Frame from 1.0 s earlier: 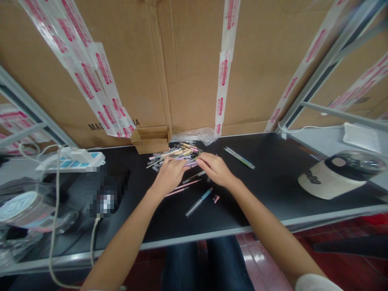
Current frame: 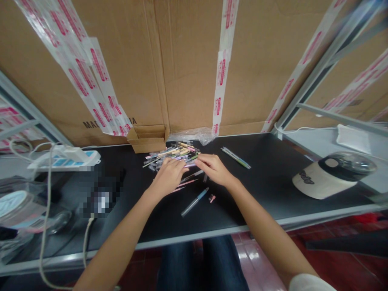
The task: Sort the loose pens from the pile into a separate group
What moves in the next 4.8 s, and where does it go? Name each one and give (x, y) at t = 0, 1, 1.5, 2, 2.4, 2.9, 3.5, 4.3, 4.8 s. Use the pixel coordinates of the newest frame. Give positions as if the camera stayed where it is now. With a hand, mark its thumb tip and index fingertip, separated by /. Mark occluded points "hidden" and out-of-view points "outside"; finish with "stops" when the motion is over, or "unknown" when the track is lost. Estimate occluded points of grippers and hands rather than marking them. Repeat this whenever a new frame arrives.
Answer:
clear pen with purple grip: (189, 165) (192, 163) (191, 163) (194, 159) (221, 146) (222, 149) (220, 151) (219, 151) (222, 144)
left hand: (187, 169)/(185, 170) (190, 168)/(190, 177) (187, 167)/(185, 176) (189, 161)/(191, 166) (163, 150)/(168, 154) stops
right hand: (195, 162)/(204, 170) (198, 156)/(203, 166) (196, 155)/(204, 166) (198, 153)/(194, 157) (230, 139)/(224, 150) (231, 141)/(227, 155) (229, 143)/(224, 156) (229, 141)/(222, 158) (220, 149)/(214, 142)

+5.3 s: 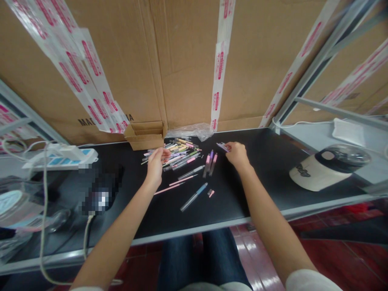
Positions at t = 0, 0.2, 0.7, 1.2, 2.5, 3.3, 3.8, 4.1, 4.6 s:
clear pen barrel with pink grip: (206, 167) (206, 167) (206, 167) (206, 167) (202, 166) (166, 148) (165, 149) (167, 151) (174, 156)
left hand: (164, 147)/(168, 153) (164, 148)/(168, 153) (168, 149)/(172, 154) (170, 150)/(174, 156) (174, 152)/(177, 159) (175, 149)/(179, 149) (172, 148)/(176, 151) (173, 148)/(176, 151) (180, 152)/(182, 157)
right hand: (230, 153)/(223, 147) (227, 151)/(221, 146) (194, 174)/(190, 176) (214, 161)/(206, 163) (210, 161)/(205, 163) (201, 153)/(199, 154) (201, 156)/(200, 158) (199, 157)/(199, 159) (201, 151)/(199, 153)

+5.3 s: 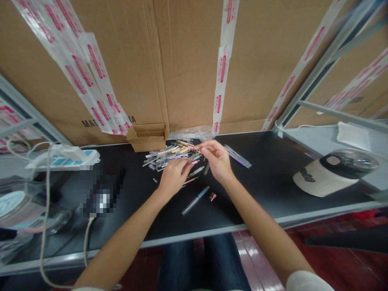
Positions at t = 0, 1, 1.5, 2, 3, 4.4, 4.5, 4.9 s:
clear pen barrel with pink grip: (188, 164) (186, 165) (176, 154) (169, 155) (190, 165) (174, 156) stops
thin pink pen refill: (184, 183) (184, 183) (183, 184) (193, 159) (212, 142) hidden hidden hidden
left hand: (193, 165)/(192, 166) (188, 162)/(189, 164) (182, 156)/(184, 160) (176, 153)/(179, 156) (192, 169)/(190, 171) (179, 153)/(182, 156) stops
right hand: (201, 149)/(200, 147) (195, 162)/(194, 157) (193, 179)/(191, 183) (202, 163)/(201, 164) (208, 150)/(207, 148) (202, 182)/(201, 182) (207, 190)/(206, 187) (213, 201)/(210, 198)

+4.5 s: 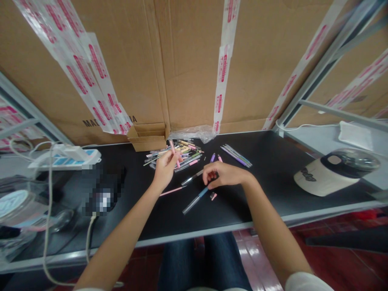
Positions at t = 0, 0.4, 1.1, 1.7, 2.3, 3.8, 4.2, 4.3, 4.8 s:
left hand: (180, 152)/(182, 156) (179, 152)/(181, 156) (180, 153)/(182, 158) (188, 158)/(188, 163) (186, 155)/(184, 162) (178, 150)/(175, 154) (180, 152)/(177, 157) (181, 152)/(177, 157) (181, 155)/(178, 156)
right hand: (208, 189)/(206, 186) (214, 200)/(211, 198) (220, 196)/(217, 203) (200, 169)/(198, 173) (186, 161)/(188, 159) (185, 125)/(182, 127) (191, 157)/(190, 154) (191, 151)/(190, 148) (183, 155)/(184, 152)

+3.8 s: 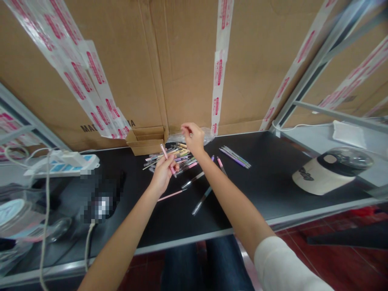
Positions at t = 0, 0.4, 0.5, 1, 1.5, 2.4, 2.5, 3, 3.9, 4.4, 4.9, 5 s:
clear pen barrel with blue grip: (202, 200) (202, 200) (202, 200) (202, 200) (202, 200) (202, 200) (202, 200) (202, 200) (202, 200) (220, 219) (185, 175) (185, 175)
left hand: (177, 154)/(174, 157) (180, 155)/(176, 160) (180, 155)/(176, 161) (181, 158)/(177, 160) (180, 159)/(178, 158) (187, 165)/(182, 155) (188, 165)/(182, 156) (187, 165)/(183, 154) (184, 162)/(184, 156) (184, 162)/(185, 157) (176, 157)/(177, 153) (176, 157)/(176, 152)
right hand: (184, 129)/(181, 130) (190, 161)/(189, 158) (190, 154)/(189, 151) (182, 158)/(183, 156) (179, 162)/(180, 160) (184, 157)/(184, 153) (183, 158)/(183, 154) (183, 159)/(182, 155) (223, 162)/(218, 161) (224, 210)/(222, 213) (189, 174)/(187, 174) (189, 173)/(187, 174)

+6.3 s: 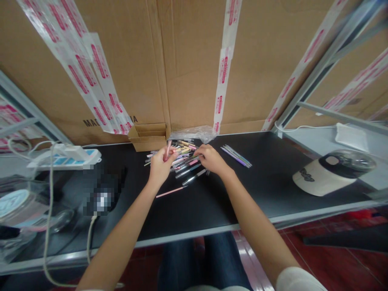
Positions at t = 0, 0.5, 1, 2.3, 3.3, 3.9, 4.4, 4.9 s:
clear pen barrel with pink grip: (167, 153) (164, 152) (163, 152) hidden (192, 163) stops
right hand: (198, 156)/(192, 158) (169, 173)/(166, 171) (185, 154)/(184, 150) (193, 149)/(194, 146) (198, 155)/(198, 153) (198, 156)/(195, 153) (193, 152)/(202, 165) (194, 156)/(193, 156)

